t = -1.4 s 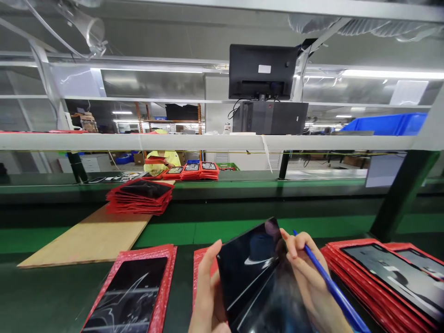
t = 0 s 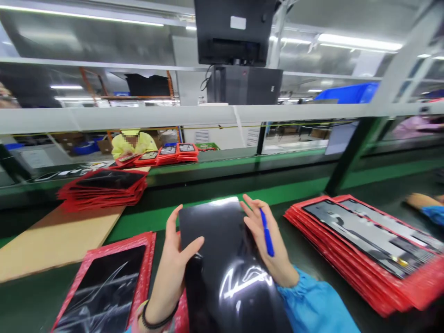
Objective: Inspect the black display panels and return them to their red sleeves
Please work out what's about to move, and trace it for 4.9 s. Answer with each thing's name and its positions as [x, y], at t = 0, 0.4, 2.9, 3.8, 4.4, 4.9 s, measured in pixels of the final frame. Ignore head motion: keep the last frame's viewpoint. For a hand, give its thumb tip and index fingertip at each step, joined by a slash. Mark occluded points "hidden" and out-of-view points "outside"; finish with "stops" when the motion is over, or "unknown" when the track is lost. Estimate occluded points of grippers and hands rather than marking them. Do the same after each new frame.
blue pen: [266, 231] [277, 243] [259, 285] [252, 269] [285, 255] [272, 243]
black display panel: [228, 273] [210, 278] [103, 314] stops
black display panel: hidden hidden [212, 282] [214, 279] [206, 258] [206, 241]
left hand: [199, 231]/[180, 208] [179, 236]/[174, 229] [92, 297]/[88, 287] [199, 268]/[197, 260] [188, 239]/[181, 224] [183, 231]/[165, 208]
right hand: [245, 218]/[251, 206] [260, 228]/[258, 221] [230, 283]/[236, 294] [228, 271]/[236, 281] [261, 231]/[248, 228] [235, 227]/[246, 237]

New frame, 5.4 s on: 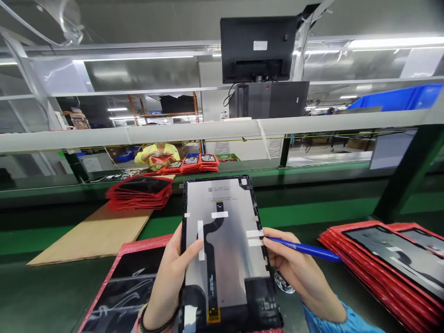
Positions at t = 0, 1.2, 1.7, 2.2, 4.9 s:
blue pen: [304, 248] hidden [301, 253] [280, 284] [295, 315]
black display panel: [225, 253] hidden [268, 221] [190, 224] [192, 267]

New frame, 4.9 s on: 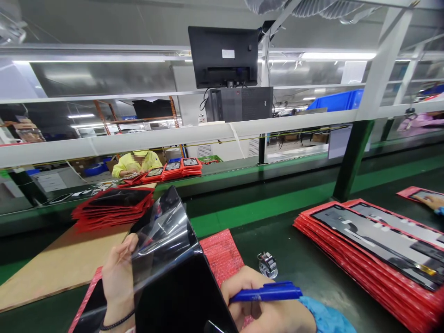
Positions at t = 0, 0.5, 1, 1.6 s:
blue pen: [266, 293] [267, 287] [267, 287] [270, 283]
black display panel: [173, 273] [174, 275] [174, 274] [185, 273]
left hand: [131, 243]/[127, 249] [132, 232]/[129, 247] [131, 239]/[127, 246] [124, 249]/[136, 264]
right hand: outside/[229, 326] [230, 296]/[224, 307] [233, 320]/[229, 315] [225, 276]/[220, 282]

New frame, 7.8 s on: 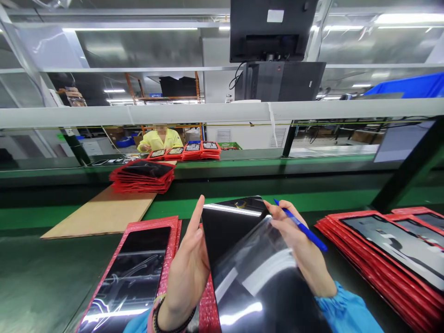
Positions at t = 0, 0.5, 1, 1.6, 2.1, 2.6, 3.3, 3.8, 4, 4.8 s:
blue pen: [301, 226] [302, 242] [301, 256] [269, 296] [279, 292] [280, 287] [271, 278] [276, 273] [293, 278] [312, 268]
black display panel: [257, 273] [256, 284] [247, 286] [244, 284] [168, 284] [156, 278] [132, 264] stops
black display panel: hidden hidden hidden hidden [236, 274] [236, 274] [236, 274] [238, 271] [232, 266] [215, 239]
red bubble-wrap sleeve: [210, 310] [210, 310] [210, 310] [237, 274] [167, 277] [155, 276] [139, 274] stops
left hand: [198, 223]/[201, 201] [210, 225]/[203, 212] [207, 229]/[197, 219] [211, 260]/[207, 256] [153, 257]/[150, 244] unknown
right hand: [273, 218]/[282, 207] [286, 233]/[284, 227] [285, 242]/[280, 238] [256, 291]/[247, 279] [262, 278]/[252, 269] [256, 268]/[257, 273] [249, 276]/[262, 286] [253, 264]/[257, 276] [264, 263]/[263, 268] [262, 262]/[251, 228]

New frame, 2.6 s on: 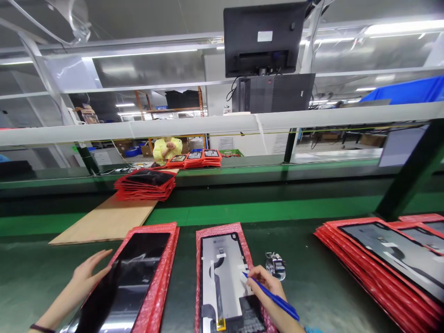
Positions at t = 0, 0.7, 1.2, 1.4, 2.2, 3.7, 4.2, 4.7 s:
blue pen: [272, 296] [264, 287] [267, 281] [283, 286] [283, 269] [276, 246] [283, 258] [291, 270]
black display panel: [140, 275] [116, 260] stops
black display panel: [228, 282] [228, 282] [230, 279] [224, 273] [197, 242] [218, 239] [225, 236] [231, 233]
red bubble-wrap sleeve: [147, 280] [132, 278] stops
right hand: [248, 276]/[250, 282] [242, 284]/[254, 295] [243, 271]/[249, 284] [254, 270]/[255, 276] [238, 263]/[231, 232] [260, 237]/[239, 231] unknown

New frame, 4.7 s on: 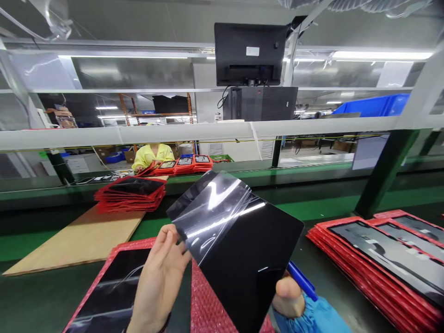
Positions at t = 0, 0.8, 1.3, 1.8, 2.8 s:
blue pen: [300, 280] [252, 301] [282, 288] [289, 279] [259, 274]
black display panel: [236, 245] [187, 237] [179, 249] [185, 255] [203, 257]
left hand: [176, 229]/[176, 228] [135, 237]/[135, 233] [134, 241]/[136, 227] unknown
right hand: [275, 280]/[245, 247] [222, 304]/[216, 241] [240, 270]/[224, 264] [242, 265]/[233, 272] [224, 318]/[235, 226]

